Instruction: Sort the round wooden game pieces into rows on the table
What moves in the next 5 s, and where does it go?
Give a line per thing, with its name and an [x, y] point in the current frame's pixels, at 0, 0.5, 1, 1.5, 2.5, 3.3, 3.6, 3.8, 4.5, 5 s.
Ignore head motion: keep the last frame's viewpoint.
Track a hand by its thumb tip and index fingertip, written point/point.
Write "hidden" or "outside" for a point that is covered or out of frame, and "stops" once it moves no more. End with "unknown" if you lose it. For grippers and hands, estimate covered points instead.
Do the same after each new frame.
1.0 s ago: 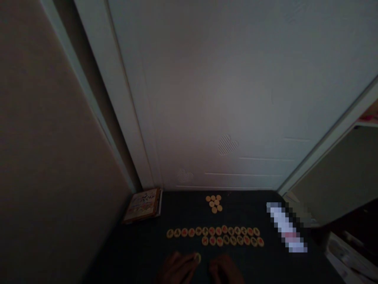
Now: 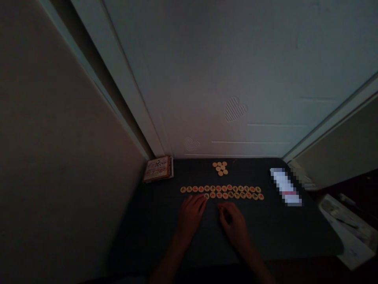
round wooden game piece: hidden hidden [217, 207] [212, 209] [199, 198] stops
left hand: [205, 202]/[208, 200] [203, 202]/[208, 200] [210, 207]/[211, 203] [211, 212]/[212, 203] [198, 203]/[200, 198] [198, 203]/[202, 198] [198, 205]/[203, 200] [197, 204]/[203, 198] [197, 202]/[197, 203] [198, 204]/[203, 199]
right hand: [222, 212]/[218, 207] [220, 211]/[218, 207] [220, 210]/[217, 203] [214, 209]/[211, 205] [231, 179]/[229, 178] [217, 178]/[218, 161] [221, 175]/[221, 162] [224, 176]/[224, 163] [235, 175]/[230, 174] [241, 177]/[236, 176]

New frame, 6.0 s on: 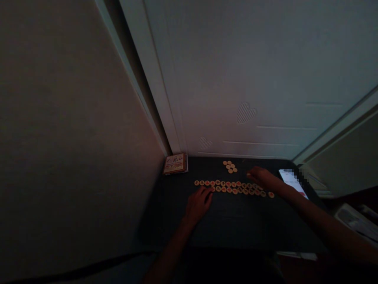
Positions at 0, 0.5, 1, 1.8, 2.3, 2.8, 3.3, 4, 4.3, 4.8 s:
round wooden game piece: [249, 174] hidden hidden [219, 203] [220, 205] stops
left hand: [211, 195]/[214, 190] [212, 197]/[214, 193] [219, 204]/[214, 210] [220, 207]/[218, 209] [218, 205]/[219, 210] [218, 203]/[217, 211] [222, 206]/[218, 212] [219, 202]/[217, 212] [217, 200]/[217, 211] [216, 199]/[216, 212]
right hand: [249, 177]/[247, 178] [238, 192]/[238, 194] [220, 207]/[220, 207] [220, 209]/[220, 209] [218, 211]/[221, 210] stops

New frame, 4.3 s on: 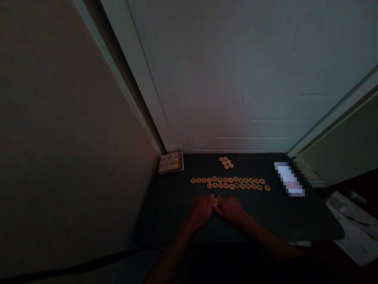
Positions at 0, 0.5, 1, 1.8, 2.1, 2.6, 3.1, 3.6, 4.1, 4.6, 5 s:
round wooden game piece: [215, 203] [215, 203] [215, 201] [204, 189] [203, 188] stops
round wooden game piece: [232, 166] [232, 166] [232, 166] [232, 166] [232, 166] [232, 166] [232, 166] [231, 165] [237, 163] [239, 168] [241, 172]
left hand: [214, 197]/[214, 208] [212, 196]/[213, 209] [215, 199]/[215, 207] [204, 188]/[201, 192] [201, 189]/[200, 191] [201, 199]/[204, 188] stops
right hand: [213, 206]/[216, 205] [212, 206]/[217, 205] [213, 205]/[217, 204] [220, 204]/[223, 206] [221, 204]/[223, 207] [226, 203]/[227, 208] [239, 179]/[238, 178] [233, 169]/[232, 167] [238, 167]/[236, 163] [257, 164]/[251, 161] [256, 169]/[250, 171]

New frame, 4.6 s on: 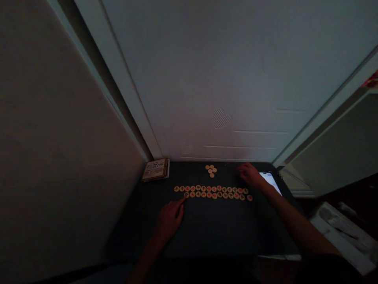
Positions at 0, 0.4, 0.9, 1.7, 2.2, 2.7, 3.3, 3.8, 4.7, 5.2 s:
round wooden game piece: [223, 177] [224, 182] [226, 188] [212, 191] [211, 191] [210, 187] [211, 189] [213, 194] stops
left hand: [183, 207]/[186, 199] [182, 207]/[186, 198] [182, 207]/[186, 198] [183, 205]/[187, 197] [213, 199]/[209, 186] [209, 191]/[207, 184] [211, 194]/[211, 189] [213, 195]/[212, 193] stops
right hand: [242, 174]/[237, 171] [240, 179]/[235, 180] [228, 190]/[226, 192] [215, 195]/[211, 195] [209, 195]/[209, 194] [208, 184]/[208, 190] [209, 182]/[208, 190] [211, 185]/[210, 193] [211, 196]/[209, 190] [213, 199]/[212, 193]

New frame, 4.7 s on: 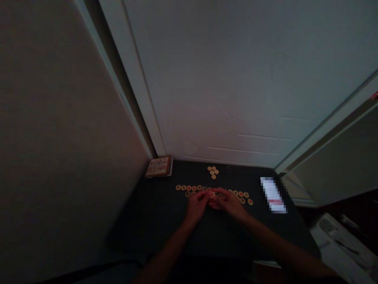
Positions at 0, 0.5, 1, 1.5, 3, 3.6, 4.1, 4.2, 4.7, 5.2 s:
round wooden game piece: [213, 195] [213, 196] [195, 198] [180, 196] stops
left hand: [211, 193]/[212, 192] [212, 196]/[215, 192] [196, 198]/[195, 196] [181, 196]/[181, 195] stops
right hand: [213, 197]/[211, 191] [214, 200]/[213, 194] [215, 204]/[214, 201] [216, 203]/[217, 202] [217, 181]/[216, 169] [215, 181]/[211, 180] [219, 180]/[216, 182] [221, 181]/[217, 181] [231, 181]/[224, 179] [243, 184]/[237, 180]

